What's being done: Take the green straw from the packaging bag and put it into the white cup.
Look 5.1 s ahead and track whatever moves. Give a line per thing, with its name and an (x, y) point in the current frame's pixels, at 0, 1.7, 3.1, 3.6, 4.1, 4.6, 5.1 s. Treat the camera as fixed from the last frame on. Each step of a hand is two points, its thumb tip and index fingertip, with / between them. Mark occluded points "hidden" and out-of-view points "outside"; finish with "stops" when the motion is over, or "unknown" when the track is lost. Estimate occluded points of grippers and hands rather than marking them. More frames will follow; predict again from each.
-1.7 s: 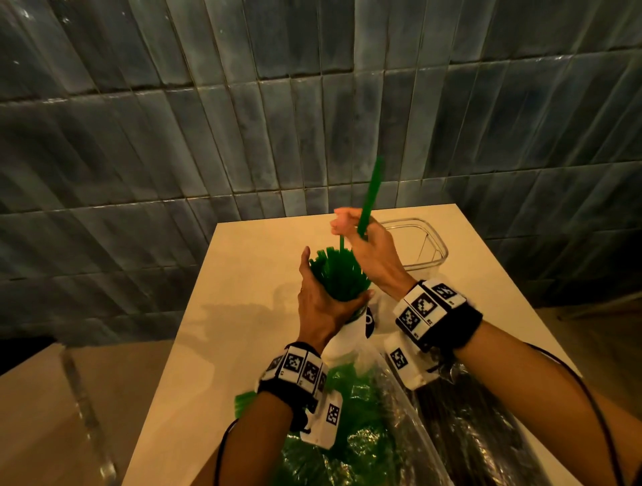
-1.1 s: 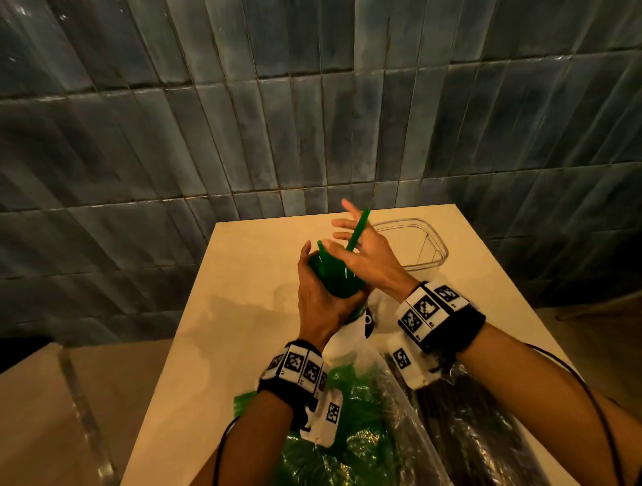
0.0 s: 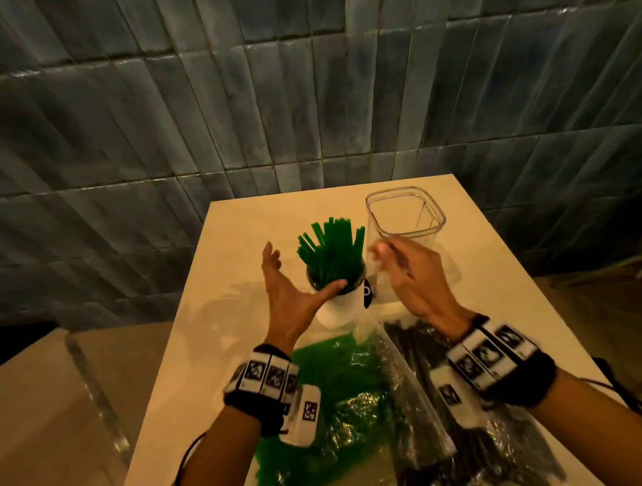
clear zip bag of green straws: (346, 401) (336, 428) (336, 416) stops
bunch of green straws: hidden hidden (418, 315) (378, 328) (395, 288) (413, 261) (403, 232)
left hand: (341, 281)/(272, 242) (411, 434)/(402, 406) (408, 367)/(386, 316) (374, 339)/(365, 330) (402, 338)/(384, 307) (309, 284)/(313, 285) (348, 239)/(302, 213)
right hand: (379, 245)/(367, 247) (369, 376)/(376, 393) (467, 305)/(451, 286) (363, 340)/(364, 310) (359, 278)/(366, 303) (393, 224)/(397, 255) (380, 195)/(384, 224)

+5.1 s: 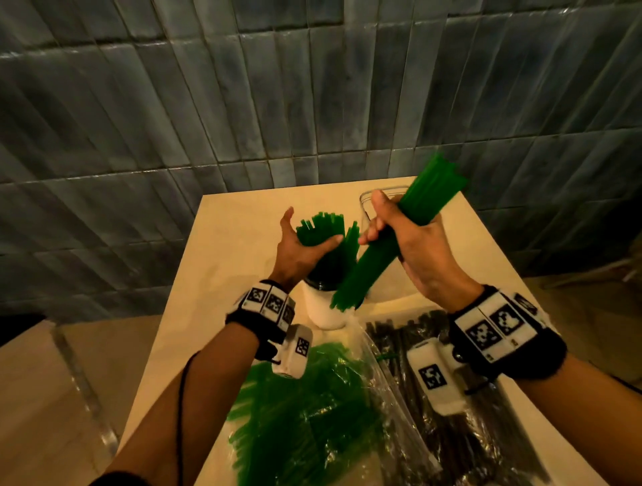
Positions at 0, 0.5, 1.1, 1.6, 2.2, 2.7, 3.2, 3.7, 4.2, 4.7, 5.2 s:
clear zip bag of green straws: (321, 411) (321, 411) (321, 411) (321, 411) (321, 411) (321, 411) (314, 420) (321, 423) (322, 428) (326, 427) (326, 422)
bunch of green straws: (396, 233) (339, 227) (329, 236) (322, 242) (324, 246) hidden hidden hidden hidden hidden hidden
left hand: (341, 238)/(294, 210) (335, 242)/(321, 228) (356, 270)/(316, 230) (344, 251)/(311, 224) (339, 243)/(308, 207) (319, 270)/(259, 228) (381, 405)/(394, 375) (378, 431)/(376, 422) (371, 437)/(375, 418) (374, 431)/(373, 417) (373, 414)/(365, 403)
right hand: (373, 195)/(377, 225) (300, 210)/(322, 186) (294, 241)/(316, 226) (317, 207)/(318, 190) (295, 225)/(306, 217) (366, 245)/(353, 238) (383, 381)/(367, 358) (355, 397)/(350, 391) (351, 398)/(356, 392) (366, 395)/(369, 383) (413, 384)/(397, 360)

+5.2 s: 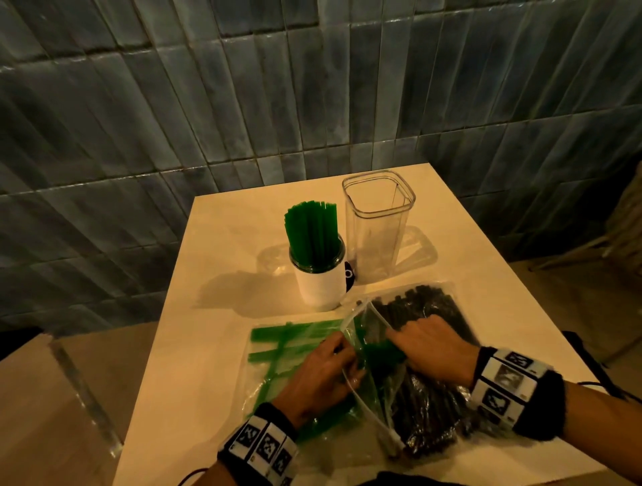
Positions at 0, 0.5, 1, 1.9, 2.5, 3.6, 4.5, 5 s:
clear zip bag of green straws: (321, 386) (317, 380) (341, 382) stops
bunch of green straws: (369, 356) (426, 315) (371, 298) (345, 268) (370, 243) (313, 219) (309, 223) hidden
left hand: (364, 376)/(357, 368) (380, 392)/(379, 365) (396, 386)/(373, 321) (339, 294)/(335, 309) (286, 268)/(335, 274) (333, 243)/(289, 209) (326, 228)/(303, 208) (323, 242)/(276, 218)
right hand: (400, 348)/(385, 329) (478, 319)/(472, 295) (409, 307)/(413, 289) (383, 227)/(386, 168) (338, 225)/(342, 237) (287, 217)/(312, 171) (299, 193)/(295, 191) (309, 207)/(302, 196)

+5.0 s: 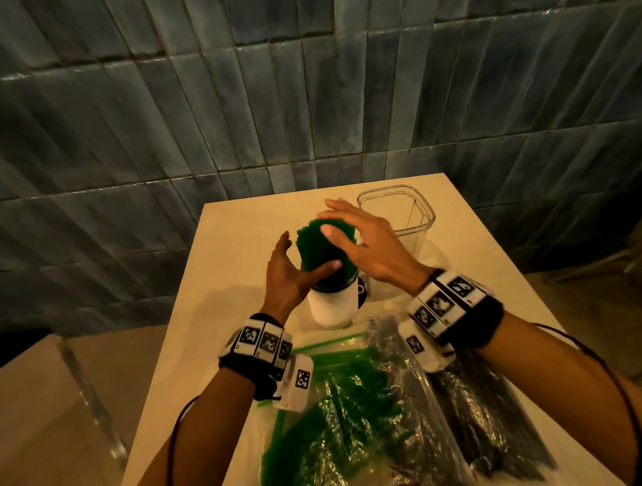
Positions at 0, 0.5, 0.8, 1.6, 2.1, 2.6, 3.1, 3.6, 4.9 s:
clear zip bag of green straws: (351, 411) (348, 410) (348, 412) (346, 419) (345, 419) (324, 413) (319, 406) (328, 409) (336, 407)
bunch of green straws: hidden hidden hidden hidden hidden (356, 385) (457, 337) (406, 318) (389, 303)
left hand: (337, 261)/(288, 233) (410, 409)/(432, 361) (416, 402)/(431, 368) (423, 419)/(431, 411) (418, 415)/(421, 403) (382, 378)/(385, 375) (378, 370)/(384, 370) (436, 419)/(441, 372) (387, 345)/(369, 347)
right hand: (324, 227)/(316, 214) (409, 353)/(403, 353) (416, 371)/(402, 365) unknown

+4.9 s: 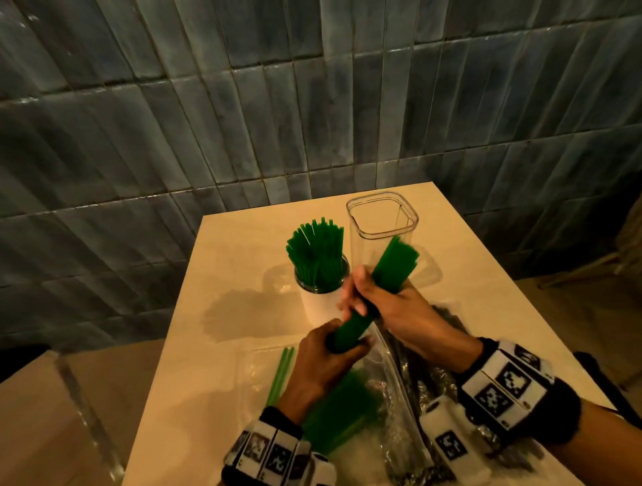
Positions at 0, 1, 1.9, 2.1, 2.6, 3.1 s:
bunch of green straws: (373, 296) (359, 204) (321, 242) (319, 247) (316, 252) (314, 250)
left hand: (375, 337)/(358, 340) (327, 251)/(306, 229) (337, 266)/(290, 233) (340, 264)/(296, 232) (341, 265)/(301, 236) (331, 262)/(310, 239)
right hand: (356, 269)/(344, 298) (336, 177)/(335, 201) (291, 223)/(331, 160) (294, 203)/(295, 198) (292, 221)/(297, 206) (285, 257)/(293, 233)

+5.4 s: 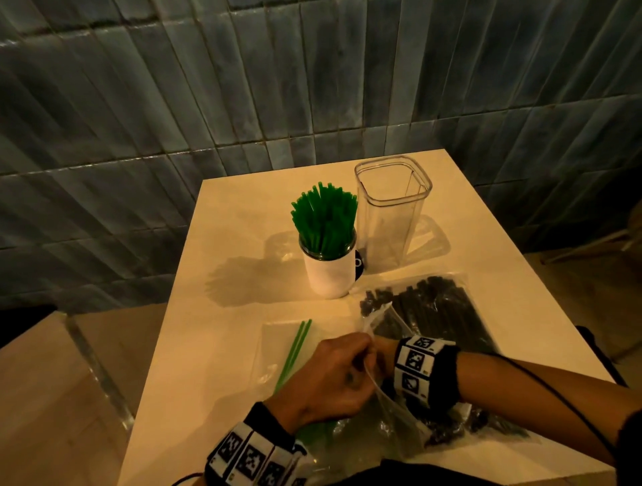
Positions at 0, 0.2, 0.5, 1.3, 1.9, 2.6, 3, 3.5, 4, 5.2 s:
clear zip bag of green straws: (331, 391) (333, 389) (331, 387) (311, 378) (331, 370) stops
bunch of green straws: hidden (346, 372) (348, 369) (429, 286) (349, 320) (372, 269) (373, 256) (379, 194) (339, 171) hidden
left hand: (381, 372)/(375, 373) (374, 364)/(370, 363) (372, 364)/(368, 361) (372, 359)/(372, 355) (356, 323)/(347, 295) (376, 293)/(374, 284) (354, 304)/(340, 302) (350, 279)/(288, 228) (348, 259)/(295, 213) (343, 288)/(306, 264)

